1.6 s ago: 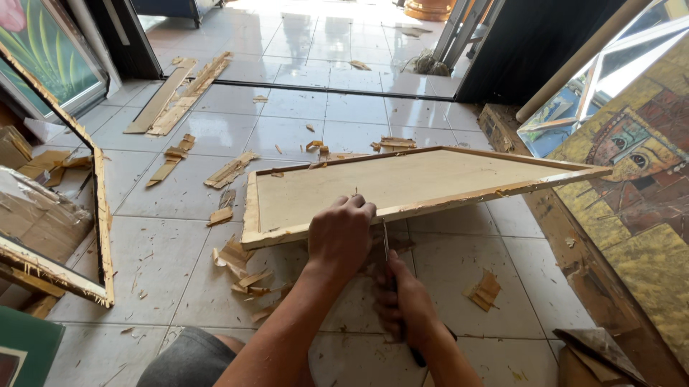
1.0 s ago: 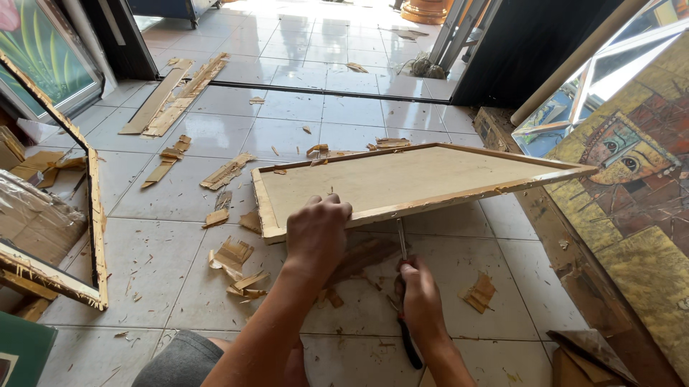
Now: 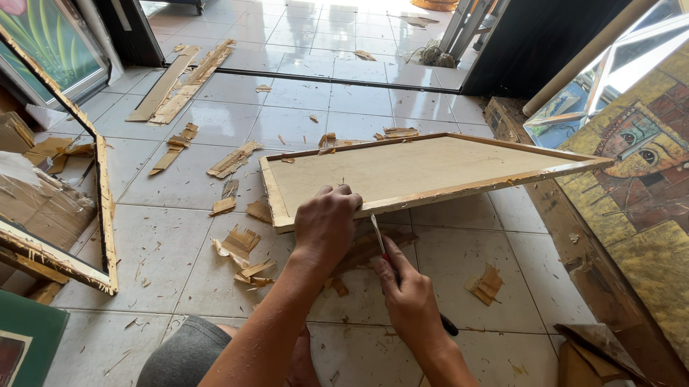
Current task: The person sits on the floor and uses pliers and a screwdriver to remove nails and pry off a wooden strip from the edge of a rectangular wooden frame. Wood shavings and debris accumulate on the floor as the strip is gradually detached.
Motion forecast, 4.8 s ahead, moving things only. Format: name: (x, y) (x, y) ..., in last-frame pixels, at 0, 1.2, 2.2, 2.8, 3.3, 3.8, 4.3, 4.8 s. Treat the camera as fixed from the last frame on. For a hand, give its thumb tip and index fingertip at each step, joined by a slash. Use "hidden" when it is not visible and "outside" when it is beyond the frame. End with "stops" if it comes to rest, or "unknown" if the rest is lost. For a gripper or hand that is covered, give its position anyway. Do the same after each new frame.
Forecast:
left hand: (342, 211)/(352, 216) (357, 218)/(362, 224) (337, 214)/(342, 218) (341, 215)/(345, 217) (342, 214)/(346, 218) (351, 218)/(354, 222) (348, 223)/(352, 224) (356, 219)/(360, 221)
right hand: (380, 261)/(382, 235) (389, 249)/(391, 281) (379, 268)/(382, 233) (376, 269)/(375, 238) (378, 269)/(378, 244) (383, 262)/(372, 246) (385, 266)/(381, 247) (383, 262)/(375, 246)

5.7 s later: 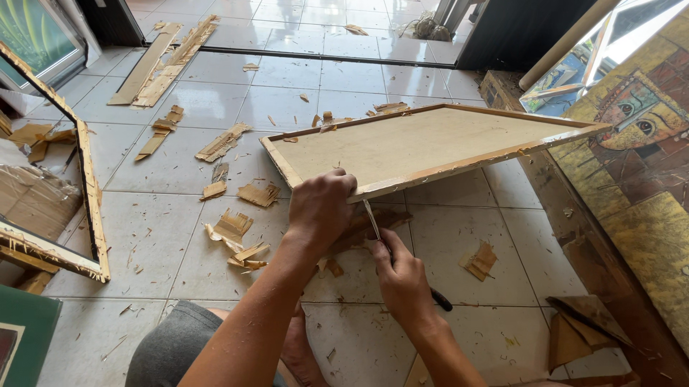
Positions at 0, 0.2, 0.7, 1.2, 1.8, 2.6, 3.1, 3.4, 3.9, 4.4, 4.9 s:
left hand: (339, 200)/(342, 205) (335, 200)/(340, 207) (341, 203)/(342, 206) (341, 201)/(343, 204) (348, 204)/(351, 204) (348, 205)/(349, 204) (353, 191)/(348, 174) (350, 197)/(352, 184) (356, 195)/(350, 184) (355, 201)/(356, 195) (358, 207)/(354, 201)
right hand: (377, 244)/(368, 236) (377, 246)/(367, 238) (377, 245)/(363, 239) (374, 245)/(360, 235) (376, 240)/(364, 239) (379, 233)/(359, 256) (374, 243)/(375, 212) (379, 240)/(376, 211) (382, 242)/(376, 215) (372, 247)/(373, 223) (371, 241)/(360, 227)

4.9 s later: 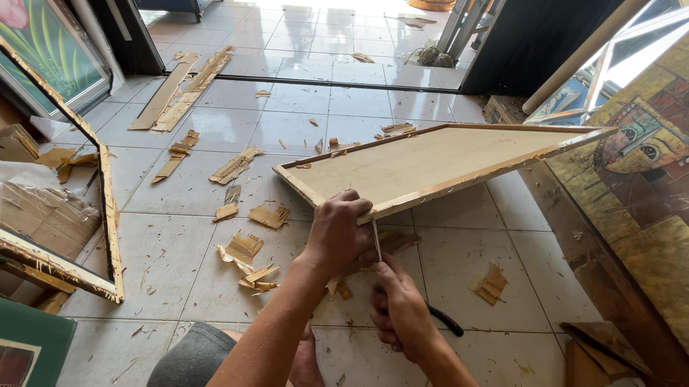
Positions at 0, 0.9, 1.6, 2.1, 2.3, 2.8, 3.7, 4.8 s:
wooden frame with beige backing panel: (418, 163) (407, 159) (400, 164) (404, 162) stops
red-handled screwdriver: (380, 261) (389, 260) (402, 257) (400, 256) (397, 257) (401, 265) (416, 260) (364, 311)
pliers with black and orange handles: (442, 318) (442, 318) (442, 318) (442, 318) (442, 318) (442, 318) (442, 318) (441, 241)
left hand: (364, 230)/(360, 224) (363, 227)/(371, 216) (377, 231)/(379, 221) (371, 231)/(374, 217) (367, 231)/(374, 215) (378, 229)/(390, 202) (374, 229)/(370, 209) (395, 215)/(389, 198)
right hand: (378, 265)/(367, 251) (388, 253)/(377, 273) (403, 239)/(406, 278) (406, 255)/(395, 280) (404, 257)/(396, 285) (402, 255)/(397, 283) (415, 275)/(408, 260) (423, 258)/(422, 255)

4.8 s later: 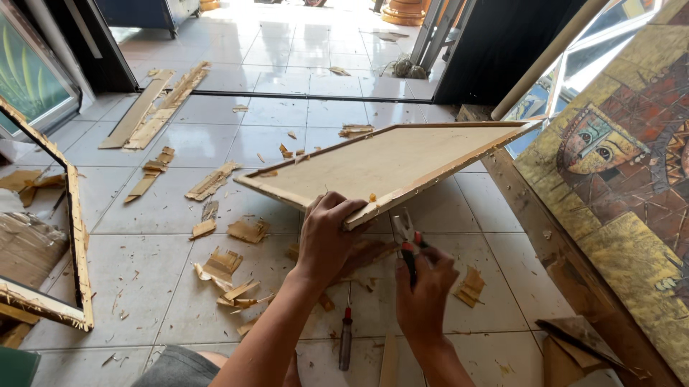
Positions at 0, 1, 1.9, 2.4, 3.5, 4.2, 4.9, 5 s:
pliers with black and orange handles: (410, 246) (412, 243) (405, 250) (409, 243) (398, 254) (397, 256) (406, 246) (407, 246)
left hand: (372, 223)/(365, 206) (375, 226)/(370, 208) (382, 232)/(373, 214) (374, 233)/(368, 214) (387, 240)/(376, 220) (385, 243)/(379, 220) (377, 244)/(374, 218) (379, 244)/(375, 218)
right hand: (402, 263)/(401, 260) (405, 262)/(408, 249) (396, 261)/(404, 258) (402, 251)/(396, 268) (416, 247)/(393, 258) (407, 248)/(383, 256) (377, 281)/(392, 267) (376, 282)/(383, 266)

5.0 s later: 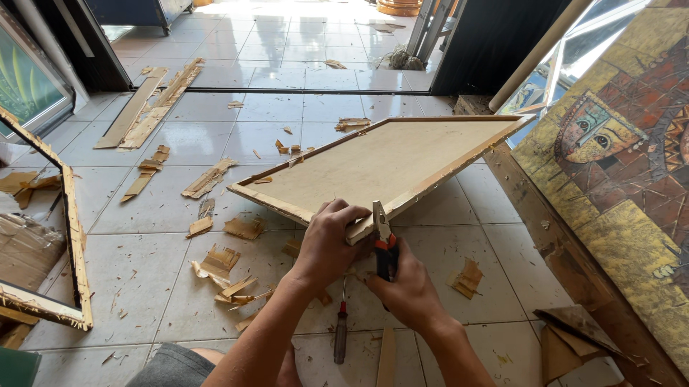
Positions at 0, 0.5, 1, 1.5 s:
pliers with black and orange handles: (384, 244) (400, 243) (410, 237) (414, 240)
left hand: (374, 241)/(370, 215) (353, 236)/(348, 208) (373, 234)/(372, 213) (388, 239)/(381, 220)
right hand: (372, 279)/(379, 262) (397, 256)/(391, 249) (403, 261)/(413, 241) (403, 261)/(429, 226)

